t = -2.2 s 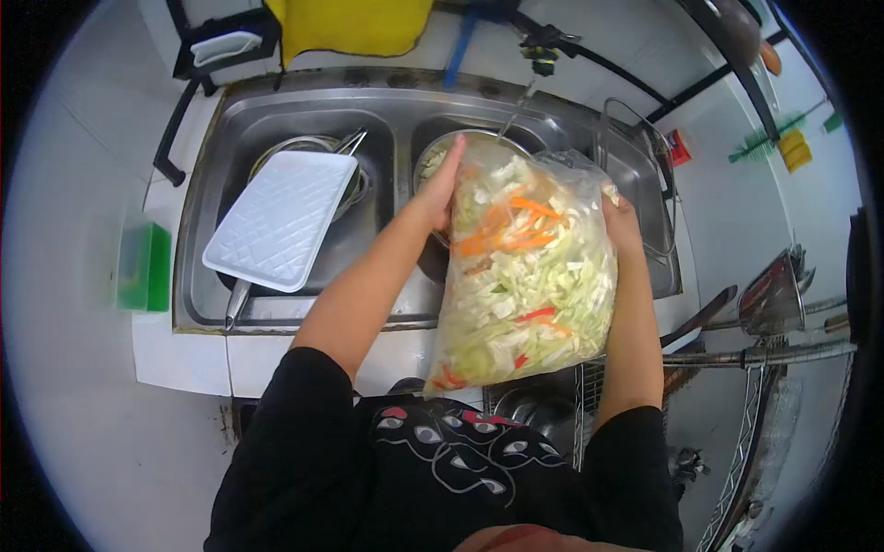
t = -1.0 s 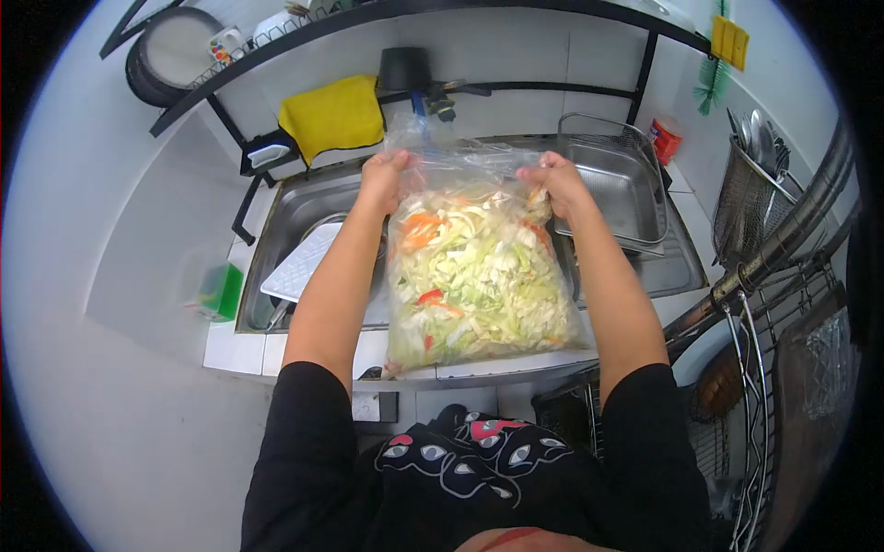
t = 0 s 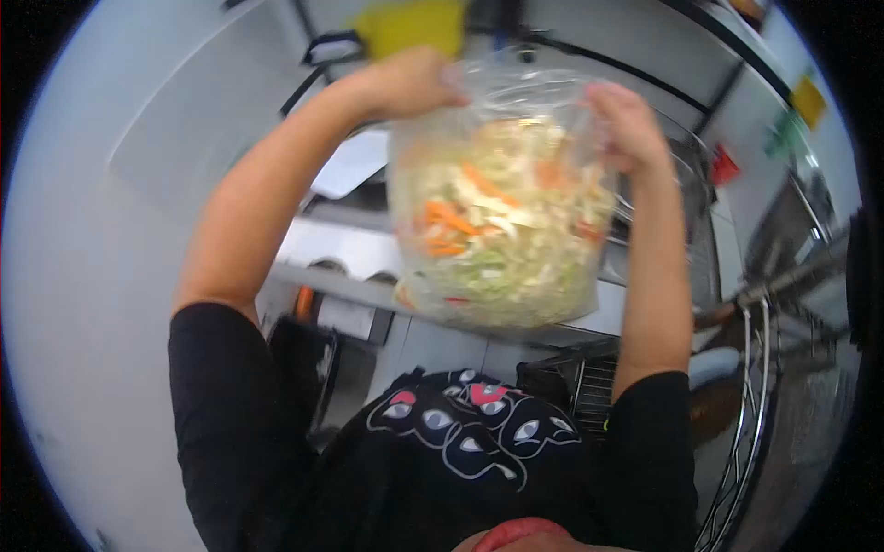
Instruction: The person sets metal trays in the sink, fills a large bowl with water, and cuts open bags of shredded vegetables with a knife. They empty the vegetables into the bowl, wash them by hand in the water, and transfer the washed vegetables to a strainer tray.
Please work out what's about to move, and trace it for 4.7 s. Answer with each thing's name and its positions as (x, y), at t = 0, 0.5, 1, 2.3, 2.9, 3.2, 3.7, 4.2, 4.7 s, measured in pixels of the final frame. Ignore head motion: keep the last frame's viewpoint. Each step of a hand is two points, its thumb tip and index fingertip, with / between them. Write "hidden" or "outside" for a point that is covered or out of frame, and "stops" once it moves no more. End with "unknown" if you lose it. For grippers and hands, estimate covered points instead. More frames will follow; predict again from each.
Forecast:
clear plastic bag of shredded vegetables: (500, 204) (313, 215) (132, 438) (189, 341) hidden hidden hidden hidden hidden
loose shredded cabbage and carrots: (581, 90) (581, 90) (581, 90) (581, 90) (590, 90) (585, 94) (580, 112) (582, 106) (584, 104)
left hand: (464, 101)/(447, 92) (272, 165)/(272, 164) (137, 436)/(138, 440) (409, 116)/(405, 79) (583, 107)/(587, 72) (582, 102)/(587, 72) (581, 116)/(580, 86) (572, 96)/(573, 94) (574, 64)/(551, 69)
right hand: (590, 87)/(583, 98) (410, 41)/(402, 44) (141, 351)/(155, 353) (557, 115)/(554, 99) (603, 106)/(595, 75) (599, 116)/(593, 82) (610, 125)/(593, 99) (611, 102)/(602, 94) (617, 81)/(625, 88)

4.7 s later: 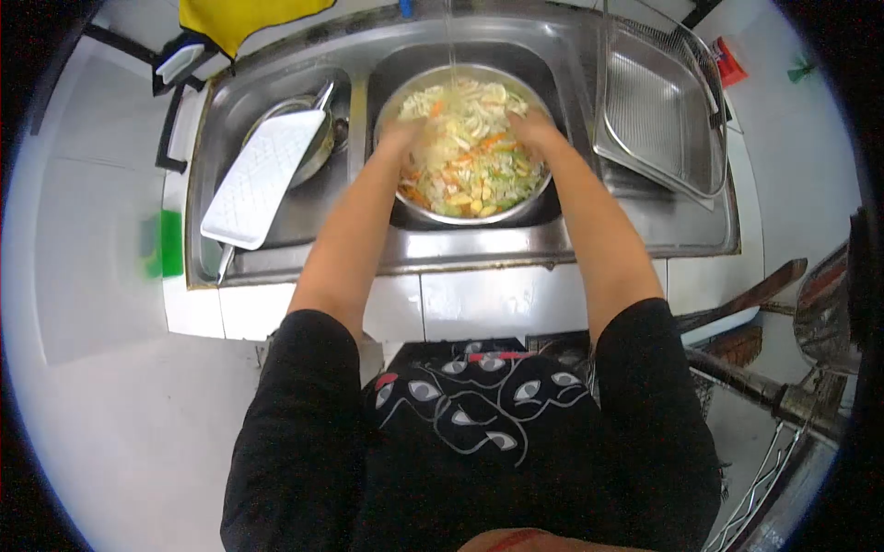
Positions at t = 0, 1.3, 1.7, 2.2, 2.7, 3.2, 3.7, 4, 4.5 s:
left hand: (435, 121)/(411, 125) (464, 164)/(443, 141) (439, 93)/(420, 102) (461, 125)/(451, 98) (449, 181)/(452, 130) (460, 140)/(447, 97) (462, 125)/(451, 129) (460, 153)/(449, 113) (449, 170)/(446, 119)
right hand: (502, 116)/(519, 110) (478, 157)/(488, 126) (487, 87)/(504, 86) (474, 120)/(477, 101) (485, 178)/(476, 126) (490, 126)/(509, 104) (486, 119)/(488, 128) (481, 131)/(493, 108) (479, 160)/(487, 124)

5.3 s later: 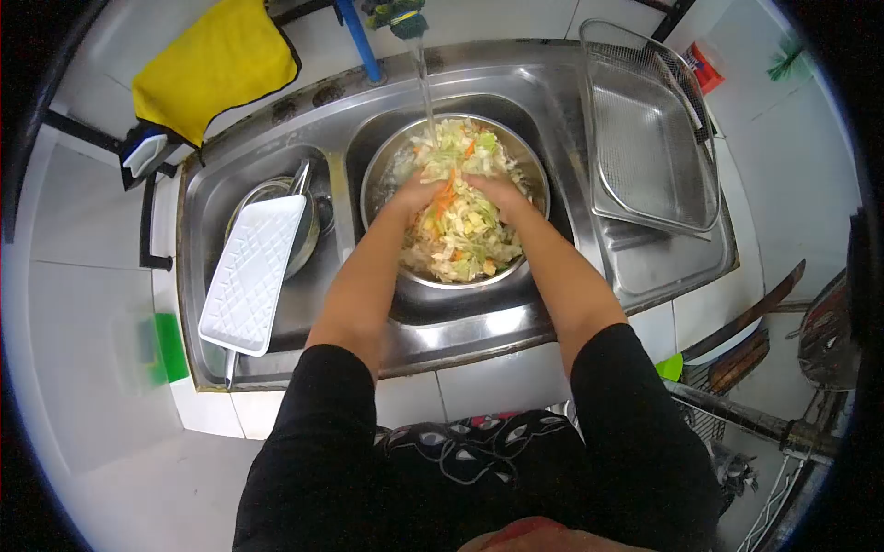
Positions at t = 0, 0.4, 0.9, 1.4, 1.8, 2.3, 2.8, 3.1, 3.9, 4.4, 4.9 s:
loose shredded cabbage and carrots: (459, 204) (452, 204) (457, 207) (457, 198) (468, 209) (585, 116) (663, 167) (654, 164) (648, 152) stops
left hand: (451, 182)/(429, 175) (436, 203)/(410, 181) (447, 184)/(454, 190) (444, 153)/(435, 154) (463, 172)/(452, 164) (585, 62)/(575, 55) (677, 133)/(658, 133) (652, 132)/(641, 131) (445, 205)/(439, 161) (445, 212)/(443, 168) (444, 172)/(444, 185)
right hand: (461, 176)/(486, 169) (482, 191)/(501, 170) (466, 178)/(459, 185) (472, 152)/(470, 147) (480, 170)/(481, 167) (615, 74)/(599, 73) (684, 117)/(676, 127) (688, 127)/(689, 131) (432, 162)/(444, 134) (454, 177)/(460, 165) (477, 167)/(476, 171)

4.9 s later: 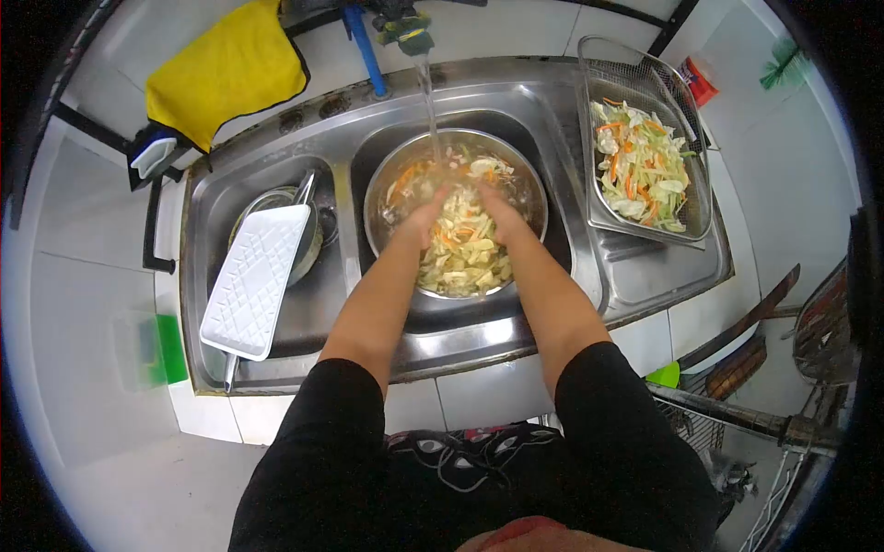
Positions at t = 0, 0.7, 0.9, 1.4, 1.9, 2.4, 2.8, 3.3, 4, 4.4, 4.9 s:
left hand: (446, 185)/(445, 199) (466, 122)/(444, 124) (477, 134)/(452, 131) (483, 128)/(472, 118) (669, 46)/(639, 61) (648, 84)/(642, 91) (669, 145)/(657, 138) (462, 221)/(463, 208) (438, 2)/outside (455, 7)/(420, 8) (398, 119)/(397, 108)
right hand: (478, 181)/(476, 185) (480, 120)/(475, 120) (490, 132)/(481, 133) (500, 130)/(494, 133) (668, 55)/(655, 56) (683, 104)/(685, 115) (684, 103)/(686, 113) (538, 146)/(539, 143) (504, 213)/(492, 203) (505, 214)/(496, 209) (475, 158)/(473, 156)

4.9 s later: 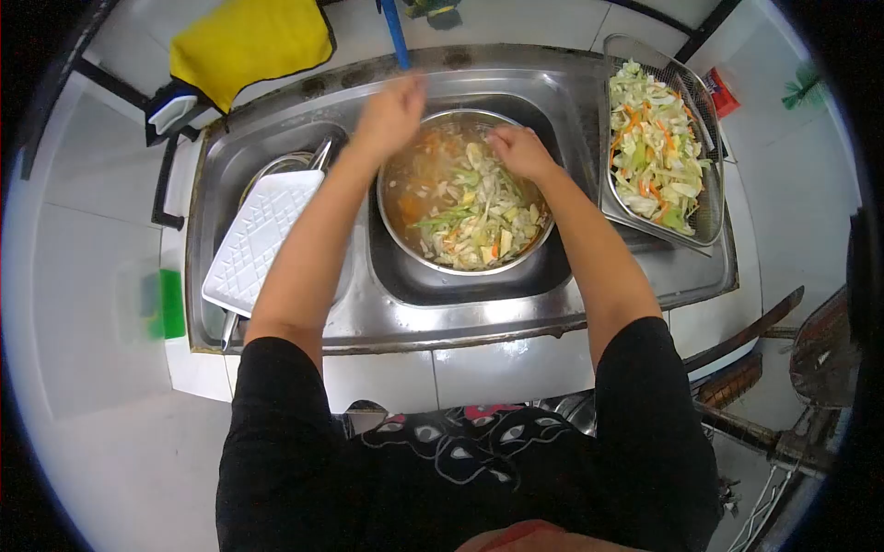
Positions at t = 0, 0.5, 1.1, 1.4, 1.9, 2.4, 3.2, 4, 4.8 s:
left hand: (419, 91)/(419, 81) (448, 146)/(446, 142) (479, 176)/(466, 190) (488, 199)/(477, 212) (476, 207)/(470, 218) (453, 175)/(454, 180) (464, 145)/(459, 146) (675, 49)/(665, 51) (456, 112)/(460, 110)
right hand: (492, 139)/(490, 137) (446, 141)/(448, 137) (467, 173)/(482, 176) (475, 193)/(487, 196) (486, 194)/(483, 204) (477, 170)/(477, 177) (485, 147)/(487, 153) (686, 86)/(683, 85) (537, 90)/(538, 94)

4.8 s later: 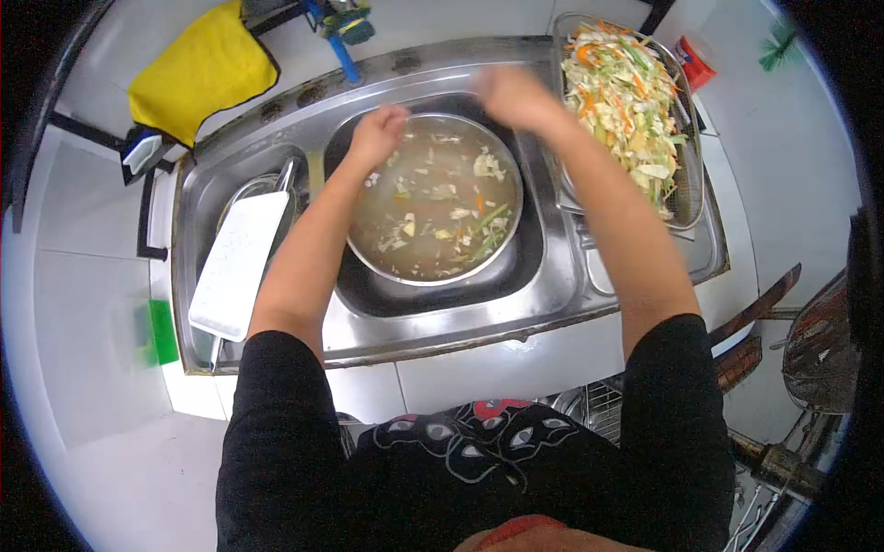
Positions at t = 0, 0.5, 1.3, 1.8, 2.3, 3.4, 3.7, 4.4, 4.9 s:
left hand: (401, 120)/(407, 116) (396, 153)/(397, 150) (446, 219)/(444, 224) (406, 184)/(416, 184) (486, 141)/(489, 133) (420, 133)/(417, 137) (390, 168)/(396, 161) (441, 218)/(450, 230) (436, 170)/(440, 165)
right hand: (474, 86)/(479, 90) (398, 159)/(405, 145) (443, 222)/(457, 227) (413, 179)/(408, 185) (502, 136)/(494, 136) (650, 117)/(650, 97) (425, 164)/(429, 151) (442, 215)/(451, 216) (452, 164)/(439, 163)

